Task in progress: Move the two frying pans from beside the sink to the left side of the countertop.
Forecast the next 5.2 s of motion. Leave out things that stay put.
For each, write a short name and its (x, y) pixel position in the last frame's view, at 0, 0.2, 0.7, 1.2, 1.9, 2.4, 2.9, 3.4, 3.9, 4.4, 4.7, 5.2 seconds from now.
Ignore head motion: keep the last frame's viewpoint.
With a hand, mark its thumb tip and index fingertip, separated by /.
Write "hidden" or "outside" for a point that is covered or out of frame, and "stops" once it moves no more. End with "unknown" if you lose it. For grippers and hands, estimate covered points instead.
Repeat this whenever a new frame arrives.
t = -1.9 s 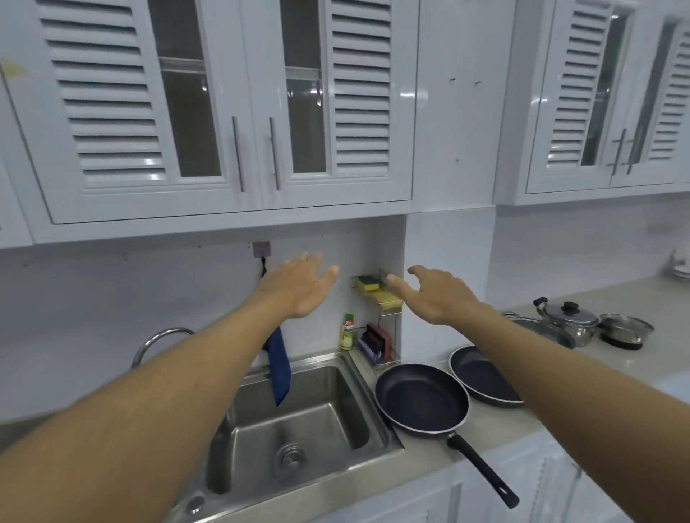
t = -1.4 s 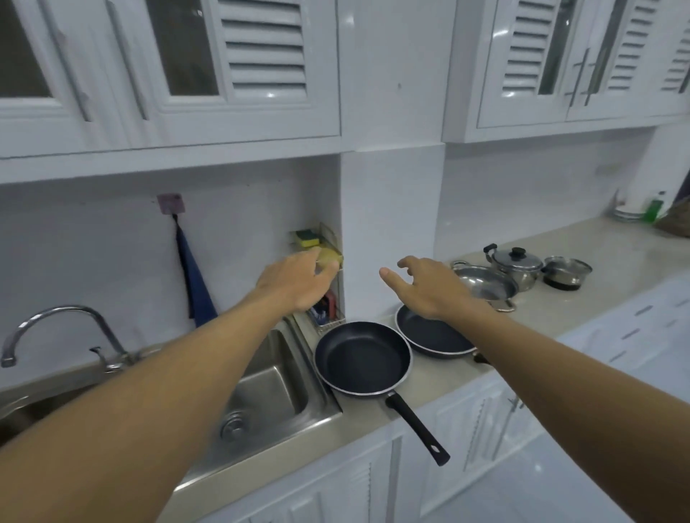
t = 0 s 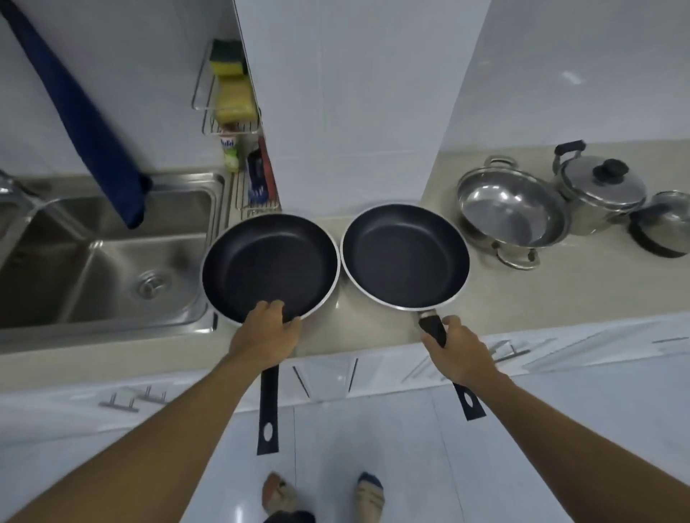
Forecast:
black frying pan: (271, 267) (273, 270) (270, 273) (255, 291) outside outside outside outside outside outside outside outside
black frying pan: (405, 257) (406, 257) (406, 259) (393, 264) (217, 254) (4, 258) outside outside outside outside outside outside
left hand: (297, 316)/(282, 305) (290, 339)/(279, 330) (273, 346)/(257, 350) (242, 360)/(234, 379) outside outside outside outside outside outside outside outside
right hand: (425, 333)/(443, 330) (426, 328)/(435, 336) (426, 327)/(430, 345) (418, 336)/(425, 352) (237, 347)/(248, 367) (12, 353)/(44, 368) outside outside outside outside outside outside

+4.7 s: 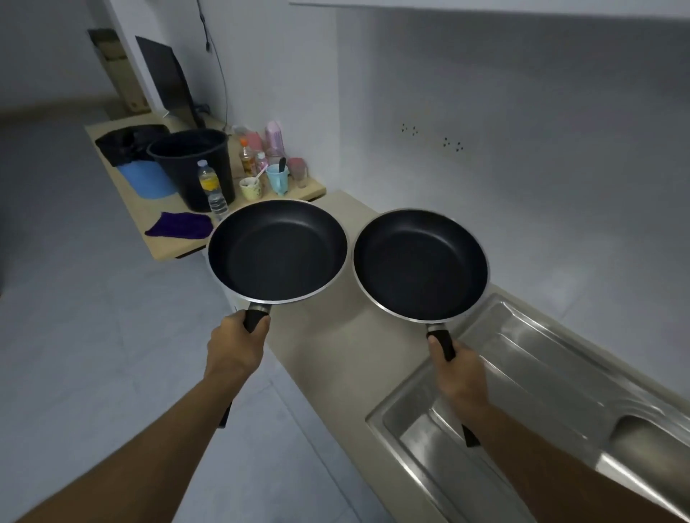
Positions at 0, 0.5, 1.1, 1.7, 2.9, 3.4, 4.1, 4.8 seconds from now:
black frying pan: (277, 251) (262, 219) (293, 201) (313, 205) (325, 208) (322, 206) (323, 207) (328, 202)
black frying pan: (420, 265) (382, 245) (383, 231) (368, 233) (359, 222) (354, 219) stops
left hand: (264, 316)/(257, 332) (227, 261)/(219, 273) (260, 224)/(251, 233) (275, 213)/(266, 220) (284, 213)/(281, 217) (280, 212)/(277, 215) (281, 215)/(282, 213) (282, 205)/(282, 203)
right hand: (435, 339)/(437, 354) (377, 308)/(373, 325) (372, 279)/(367, 294) (348, 275)/(342, 286) (330, 258)/(330, 267) (326, 254)/(325, 263) (327, 255)/(333, 268) (332, 242)/(350, 260)

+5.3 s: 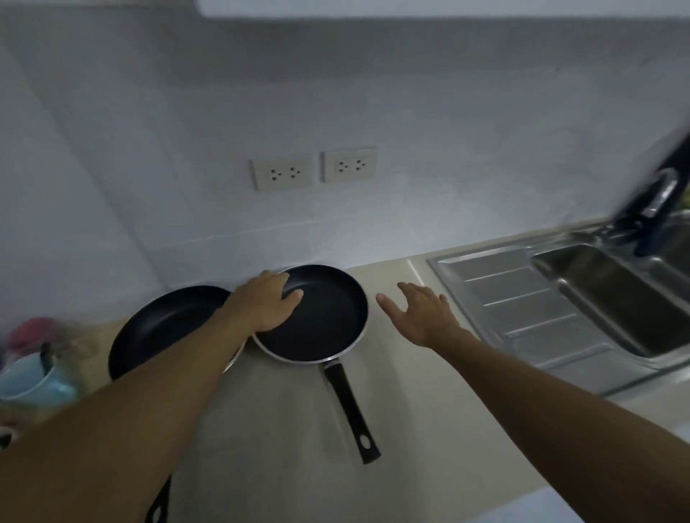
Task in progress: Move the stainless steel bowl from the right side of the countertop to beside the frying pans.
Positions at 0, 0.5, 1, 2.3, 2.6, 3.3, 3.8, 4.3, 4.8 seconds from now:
left hand: (302, 290)/(291, 279) (529, 291)/(498, 279) outside outside outside outside outside outside outside
right hand: (380, 294)/(400, 283) (619, 317)/(618, 309) outside outside outside outside outside outside outside

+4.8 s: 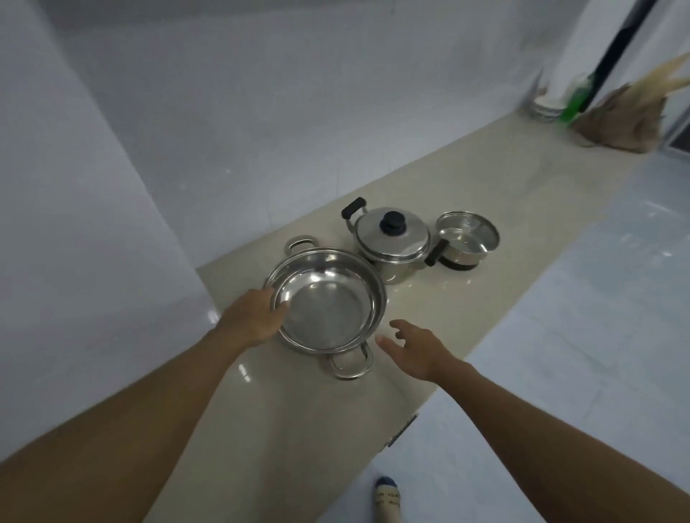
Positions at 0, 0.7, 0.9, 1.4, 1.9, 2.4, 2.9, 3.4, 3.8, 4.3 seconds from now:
two-handled stainless steel bowl: (327, 302) (325, 308) (332, 320) (348, 336) (348, 346) (320, 366) (186, 511) outside hidden hidden
left hand: (287, 302)/(279, 310) (281, 329)/(280, 321) (282, 323)/(281, 315) (296, 318)/(289, 299) (291, 330)/(285, 325) (254, 369)/(245, 364) outside unknown
right hand: (376, 337)/(391, 324) (376, 346)/(383, 352) (401, 339)/(399, 340) (417, 304)/(412, 294) (401, 305)/(397, 302) (370, 309)/(362, 299) (231, 414)/(219, 402) outside outside unknown

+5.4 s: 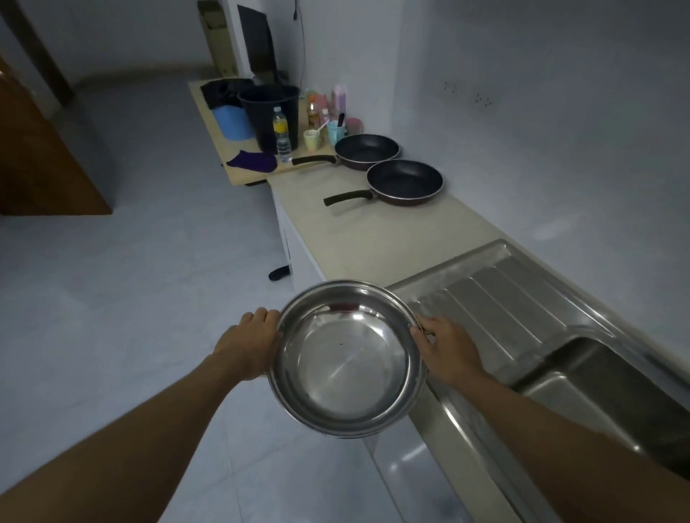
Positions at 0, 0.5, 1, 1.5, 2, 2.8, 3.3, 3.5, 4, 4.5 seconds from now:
two-handled stainless steel bowl: (346, 358) (354, 263) (387, 233) (396, 229) (395, 216) (435, 208) (456, 203) (457, 204) (451, 195) (451, 195)
left hand: (285, 345)/(281, 322) (321, 235)/(320, 232) (364, 210)/(363, 207) (381, 209)/(383, 208) (382, 211)/(398, 199) (425, 202)/(437, 188) (443, 197)/(454, 183) (442, 198)/(454, 184) (446, 190)/(452, 188) (455, 206)/(450, 213)
right hand: (415, 329)/(408, 324) (416, 268)/(414, 268) (439, 246)/(437, 250) (442, 245)/(443, 247) (418, 238)/(447, 239) (450, 228)/(480, 230) (471, 222)/(502, 221) (471, 222)/(502, 221) (470, 216)/(497, 224) (475, 253)/(502, 279)

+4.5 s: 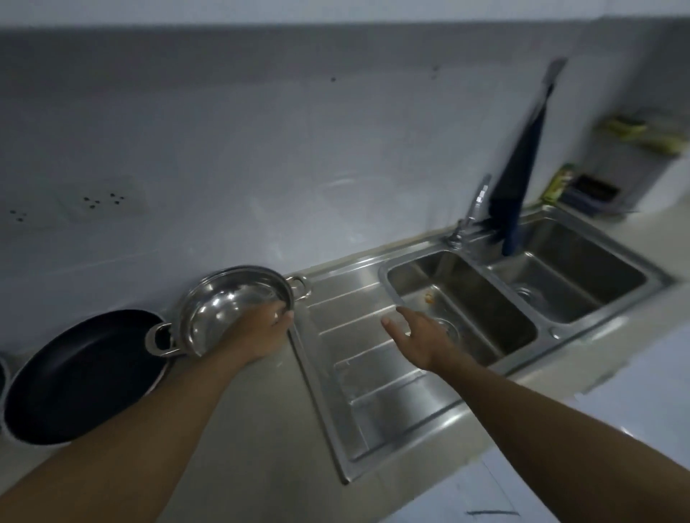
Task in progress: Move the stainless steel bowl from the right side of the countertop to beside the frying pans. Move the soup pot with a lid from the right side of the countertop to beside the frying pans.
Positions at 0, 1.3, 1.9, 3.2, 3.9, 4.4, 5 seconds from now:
left hand: (289, 313)/(284, 322) outside outside outside outside outside outside
right hand: (384, 318)/(398, 307) outside outside outside outside outside outside

